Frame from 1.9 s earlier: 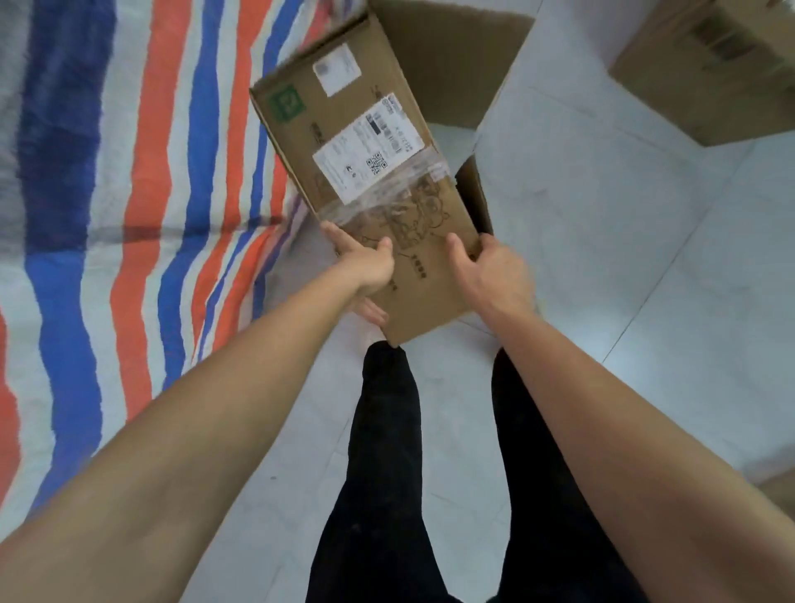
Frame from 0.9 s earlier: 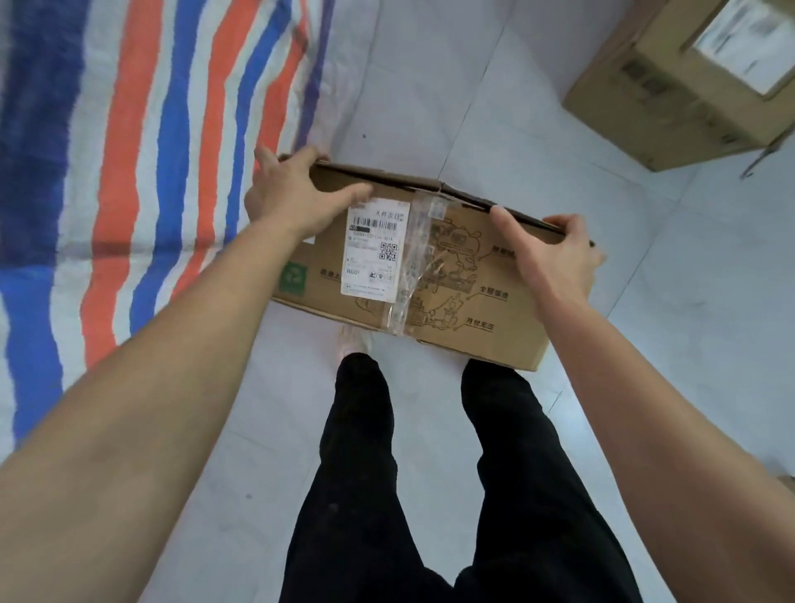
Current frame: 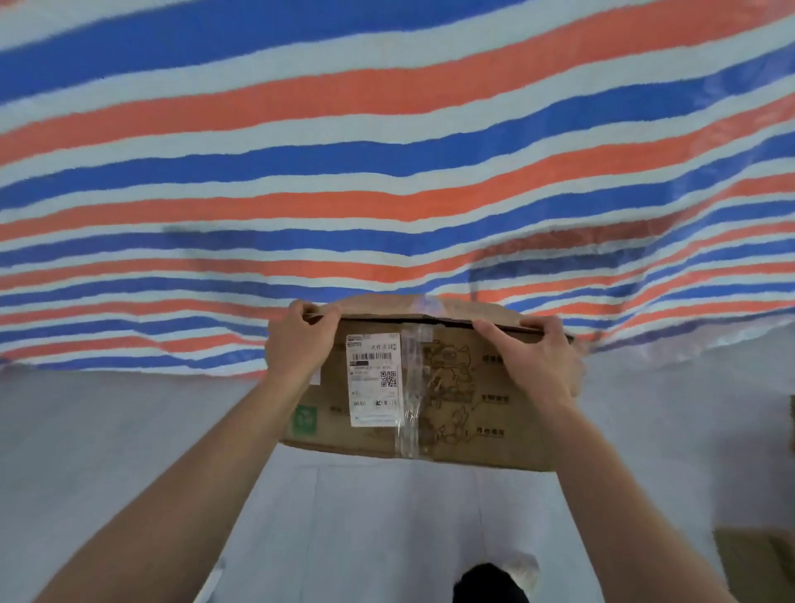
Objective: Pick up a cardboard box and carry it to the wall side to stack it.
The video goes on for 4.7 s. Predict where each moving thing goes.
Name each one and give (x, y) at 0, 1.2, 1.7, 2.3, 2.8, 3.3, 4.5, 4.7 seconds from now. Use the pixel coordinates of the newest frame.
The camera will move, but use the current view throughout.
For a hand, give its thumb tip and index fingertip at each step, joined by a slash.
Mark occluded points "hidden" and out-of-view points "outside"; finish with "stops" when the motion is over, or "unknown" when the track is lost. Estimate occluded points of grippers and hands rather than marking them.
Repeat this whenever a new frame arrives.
taped cardboard box with cartoon print: (420, 388) outside outside outside outside outside outside outside
left hand: (337, 300)/(322, 311) outside outside outside outside outside outside outside
right hand: (483, 315)/(527, 319) outside outside outside outside outside outside outside

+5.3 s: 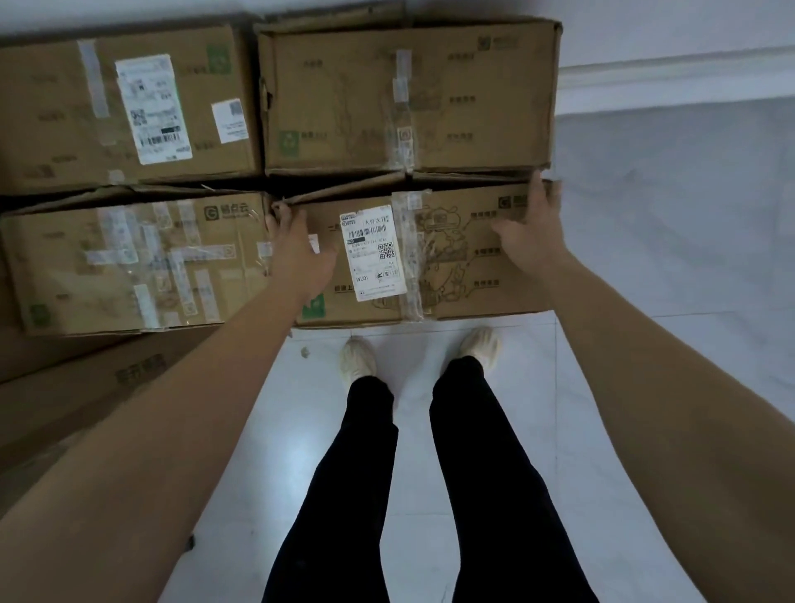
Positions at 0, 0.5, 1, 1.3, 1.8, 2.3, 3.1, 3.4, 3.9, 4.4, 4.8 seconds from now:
taped cardboard box with cartoon print: (416, 255) (432, 283) (432, 283) hidden hidden hidden hidden hidden hidden hidden hidden

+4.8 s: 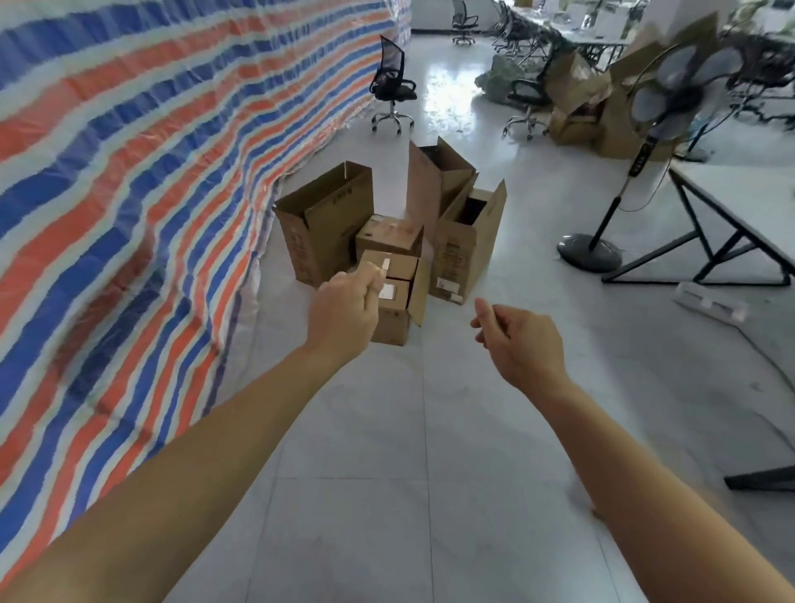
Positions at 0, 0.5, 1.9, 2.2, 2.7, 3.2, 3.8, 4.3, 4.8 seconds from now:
SF cardboard box with folded flaps: (393, 296) (393, 296) (389, 290) (385, 296) (387, 297) (366, 263) (251, 211) (105, 548) hidden
left hand: (376, 274)/(375, 291) (421, 162)/(420, 174) (367, 286)/(347, 293) (364, 294)/(347, 293) (368, 291)/(352, 296) (349, 241)/(326, 248) (263, 223)/(240, 254) outside unknown
right hand: (481, 300)/(476, 332) (474, 173)/(472, 202) (402, 294)/(411, 306) (393, 294)/(405, 297) (395, 293)/(410, 296) (383, 238)/(395, 251) (307, 215)/(308, 214) (255, 436)/(200, 417) outside

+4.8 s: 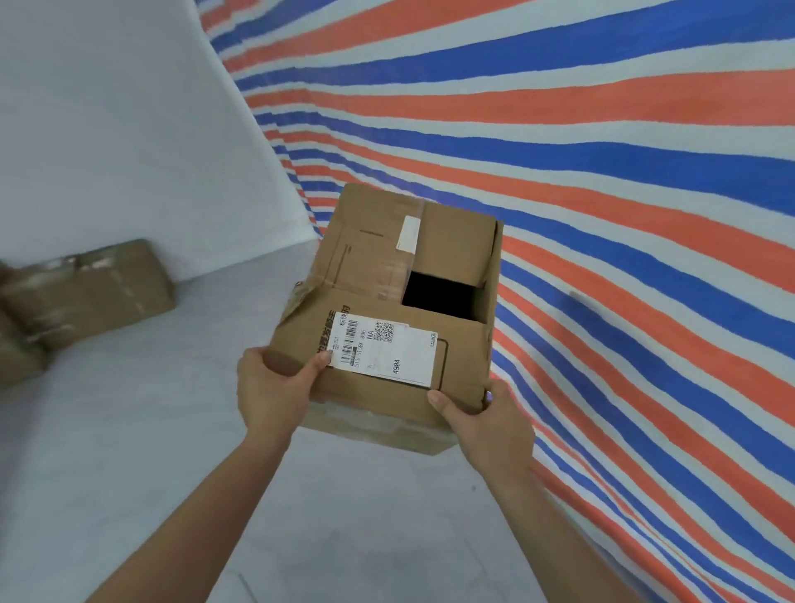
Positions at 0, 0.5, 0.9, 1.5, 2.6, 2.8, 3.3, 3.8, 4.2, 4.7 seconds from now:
SF cardboard box with folded flaps: (391, 317) (253, 262) (171, 228) (136, 187) (52, 211) (37, 219) (28, 265) (53, 308) (76, 321) (52, 323)
left hand: (329, 347)/(278, 348) (209, 286)/(165, 301) (136, 244)/(105, 258) (110, 193)/(84, 205) (21, 210)/(4, 218) (7, 215)/outside (4, 260)/(1, 277) (50, 310)/(50, 316) (67, 326)/(64, 337) (57, 328)/(61, 329)
right hand: (433, 386)/(468, 375) (297, 294)/(323, 287) (204, 243)/(228, 239) (165, 194)/(181, 194) (69, 205)/(86, 207) (50, 209)/(67, 210) (41, 253)/(56, 252) (75, 293)/(81, 289) (98, 308)/(117, 310) (83, 308)/(87, 309)

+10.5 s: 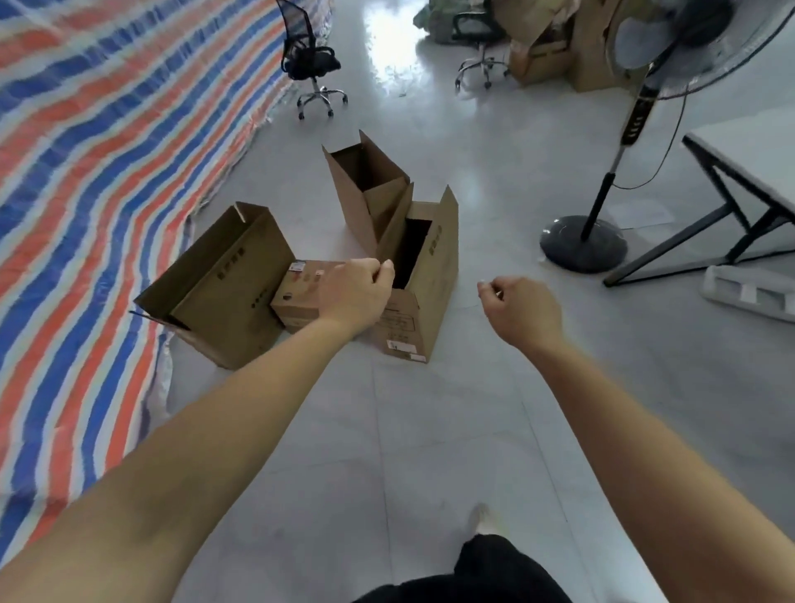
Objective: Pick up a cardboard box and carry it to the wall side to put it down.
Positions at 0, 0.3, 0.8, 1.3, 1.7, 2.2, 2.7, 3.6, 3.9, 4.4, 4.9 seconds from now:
tall narrow open cardboard box: (420, 276) (420, 276) (420, 276) (418, 287) (425, 276) (387, 296) (308, 320) outside hidden hidden hidden
left hand: (388, 258)/(377, 295) (367, 245)/(357, 255) (368, 246)/(359, 242) (377, 277)/(371, 282) (373, 271)/(374, 280) (328, 238)/(329, 246) (243, 290)/(246, 303) unknown
right hand: (488, 280)/(493, 307) (443, 235)/(446, 242) (407, 248)/(413, 241) (402, 291)/(408, 280) (413, 284)/(420, 277) (370, 246)/(386, 245) (325, 305)/(337, 297) outside unknown

